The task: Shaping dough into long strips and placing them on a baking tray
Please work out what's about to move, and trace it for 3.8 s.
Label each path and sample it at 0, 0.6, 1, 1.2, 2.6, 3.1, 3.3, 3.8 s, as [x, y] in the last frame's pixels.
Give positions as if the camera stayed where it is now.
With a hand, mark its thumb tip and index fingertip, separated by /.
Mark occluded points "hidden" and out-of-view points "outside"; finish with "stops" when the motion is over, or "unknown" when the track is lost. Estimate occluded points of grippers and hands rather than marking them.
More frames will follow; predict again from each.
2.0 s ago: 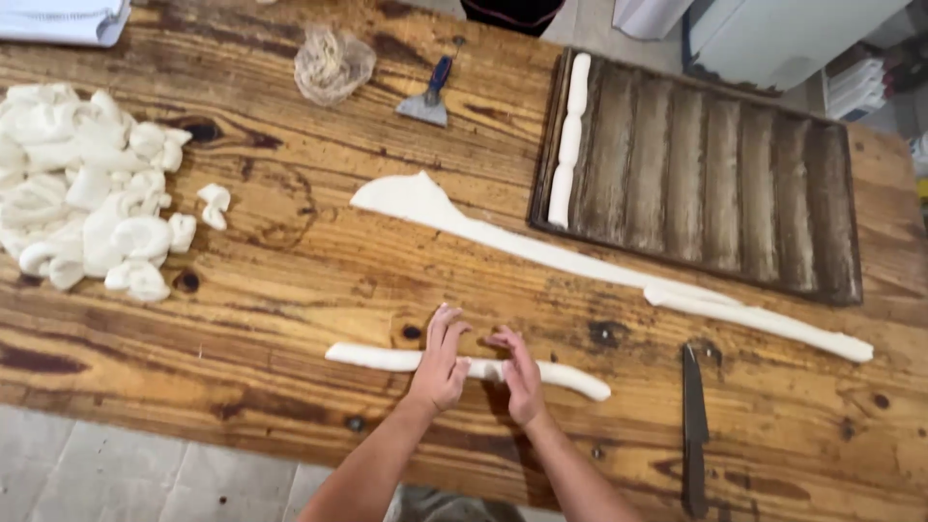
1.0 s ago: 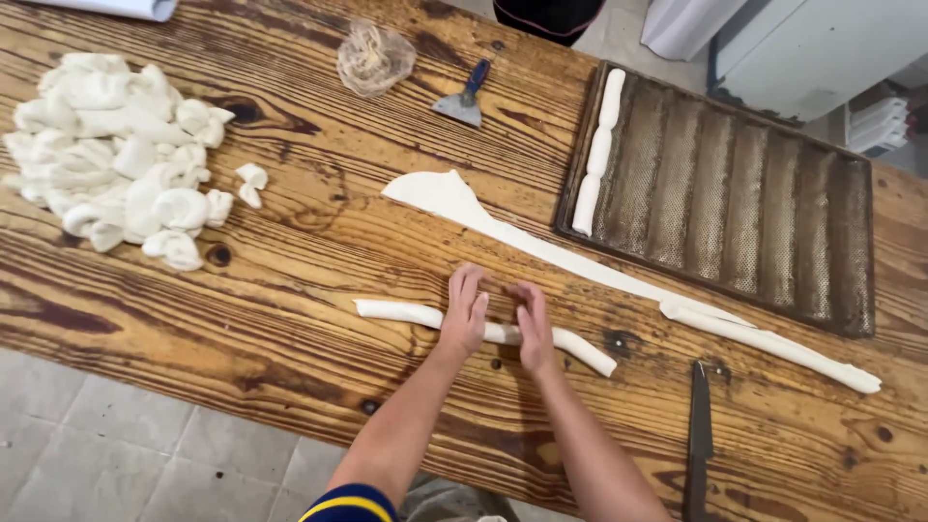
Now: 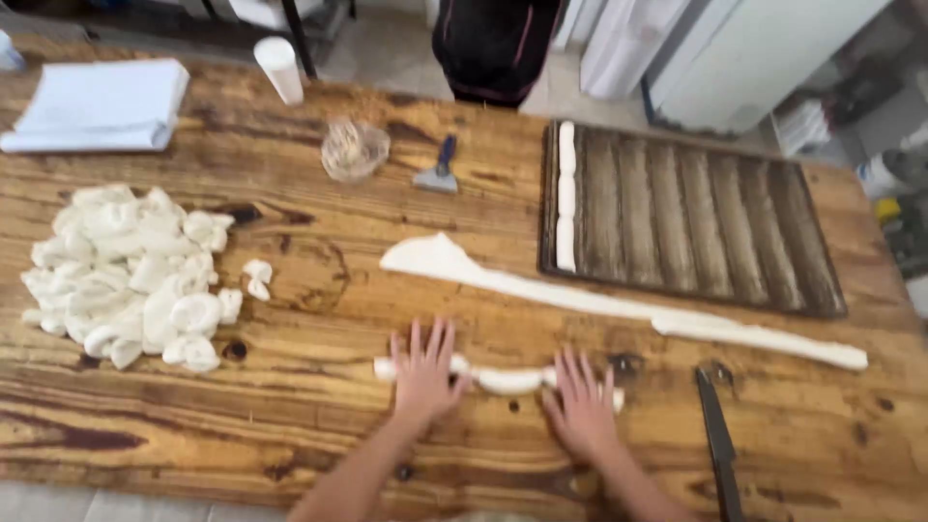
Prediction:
rolled dough rope: [505, 380] [504, 398] [505, 339] [509, 368] [510, 405] [510, 405] [509, 407] [582, 344]
left hand: [472, 372]/[454, 326] [462, 446]/[452, 395] [486, 342]/[482, 299] [485, 407]/[499, 362] [473, 408]/[473, 370] [473, 420]/[468, 404] [488, 421]/[478, 412] [554, 364]/[556, 363]
right hand: [544, 395]/[556, 354] [550, 442]/[555, 402] [551, 352]/[553, 321] [551, 414]/[552, 376] [591, 427]/[602, 398] [580, 397]/[568, 386] [588, 372]/[562, 367] [651, 258]/[618, 261]

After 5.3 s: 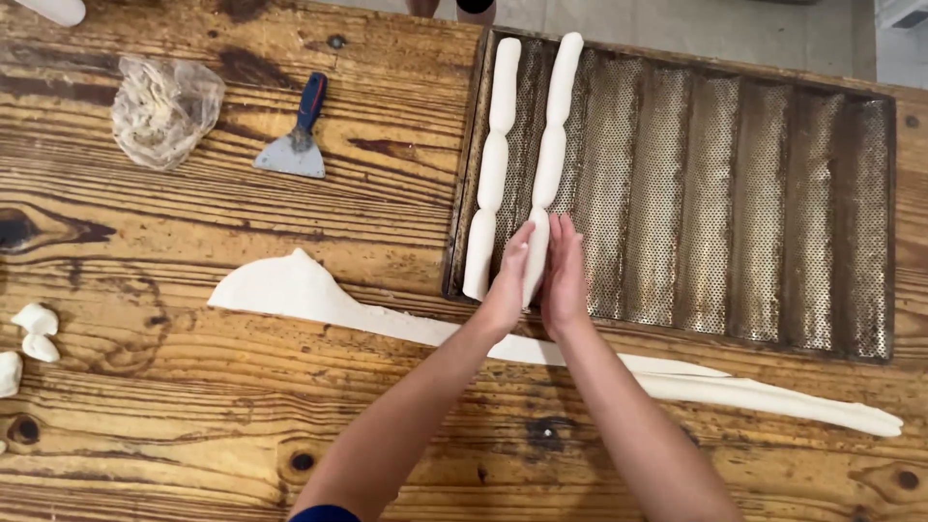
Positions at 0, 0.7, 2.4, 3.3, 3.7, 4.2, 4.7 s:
rolled dough rope: [550, 165] [550, 172] [545, 203] stops
rolled dough rope: [754, 397] [754, 397] [754, 397] [754, 397] [732, 388] outside outside
dark kitchen knife: [664, 483] [664, 483] outside outside stops
left hand: [525, 245]/[533, 221] [553, 90]/[553, 83] [442, 499]/[439, 471] [640, 453]/[613, 396] [655, 396]/[654, 367] outside/[713, 497] outside
right hand: [587, 232]/[566, 211] [622, 89]/[603, 80] outside [806, 497]/[825, 459] [772, 393]/[775, 363] outside outside

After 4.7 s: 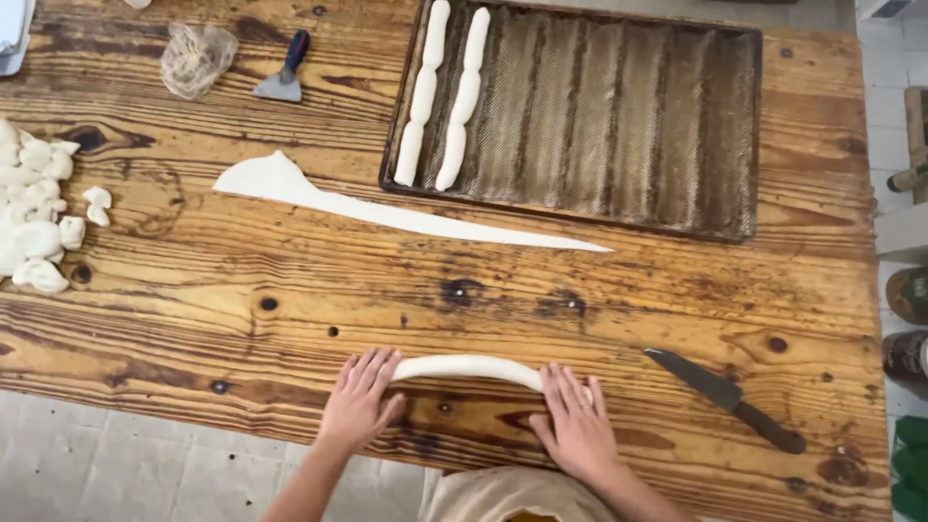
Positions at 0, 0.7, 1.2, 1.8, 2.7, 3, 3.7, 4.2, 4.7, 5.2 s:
rolled dough rope: [468, 365] [470, 375] [470, 355] [462, 363] [454, 368] [459, 305] [455, 430] [467, 355] [469, 382] [468, 333]
left hand: [401, 396]/[397, 354] [466, 437]/[459, 384] [471, 384]/[458, 326] [421, 379]/[400, 332] [372, 362]/[357, 318] [383, 254]/[365, 217] [421, 421]/[440, 416] [455, 320]/[468, 307] [452, 363]/[454, 330] [453, 288]/[454, 258]
right hand: [530, 417]/[545, 370] [492, 424]/[505, 383] [495, 385]/[499, 344] [528, 399]/[540, 357] [560, 385]/[562, 345] [568, 291]/[596, 260] [526, 446]/[509, 408] [501, 315]/[488, 287] [515, 353]/[494, 334] [487, 280]/[483, 254]

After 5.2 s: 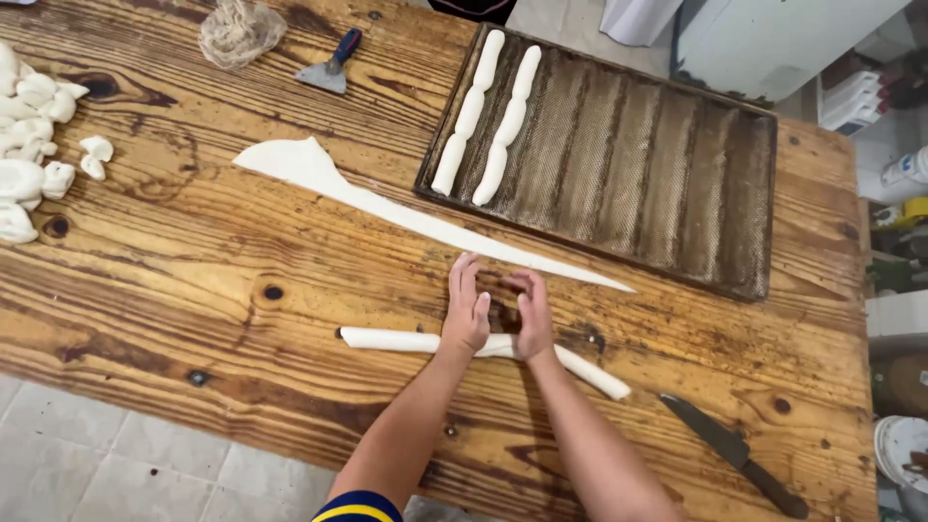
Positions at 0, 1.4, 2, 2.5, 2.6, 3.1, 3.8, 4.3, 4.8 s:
rolled dough rope: [494, 345] [486, 349] [493, 303] [497, 330] [504, 303] [509, 300] [517, 302] [494, 377] [493, 379]
left hand: [483, 297]/[486, 268] [451, 364]/[435, 325] [468, 315]/[450, 261] [440, 275]/[423, 231] [460, 271]/[453, 230] [491, 274]/[485, 230] [528, 308]/[530, 263] [467, 390]/[471, 343] [424, 391]/[424, 365]
right hand: [522, 293]/[516, 268] [531, 366]/[548, 335] [523, 321]/[535, 289] [550, 304]/[564, 273] [550, 302]/[557, 271] [536, 316]/[545, 281] [533, 302]/[548, 270] [555, 411]/[567, 374] [583, 412]/[591, 390]

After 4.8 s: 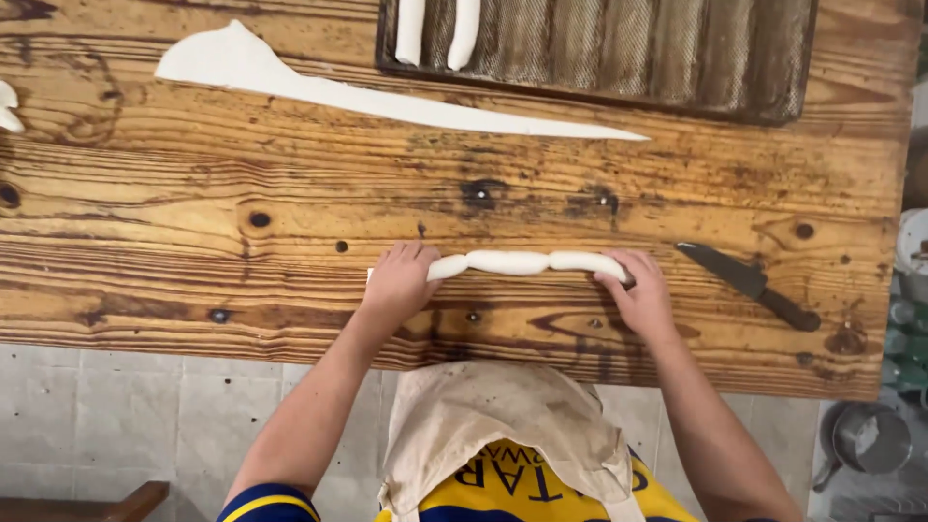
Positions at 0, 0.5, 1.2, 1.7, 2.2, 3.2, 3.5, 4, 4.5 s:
rolled dough rope: [505, 262] [503, 265] outside outside outside outside outside stops
flat tapered dough strip: [383, 104] [383, 104] [383, 104] [383, 104] [383, 104] [383, 104] [383, 104] [381, 108] [485, 243]
left hand: [439, 285]/[434, 261] [469, 277]/[464, 264] outside/[523, 10] outside outside outside outside [209, 49]/[177, 45] [494, 234]/[500, 224]
right hand: [597, 277]/[604, 255] [547, 212]/[551, 197] outside outside outside outside outside [601, 162]/[613, 144] [516, 253]/[508, 244]

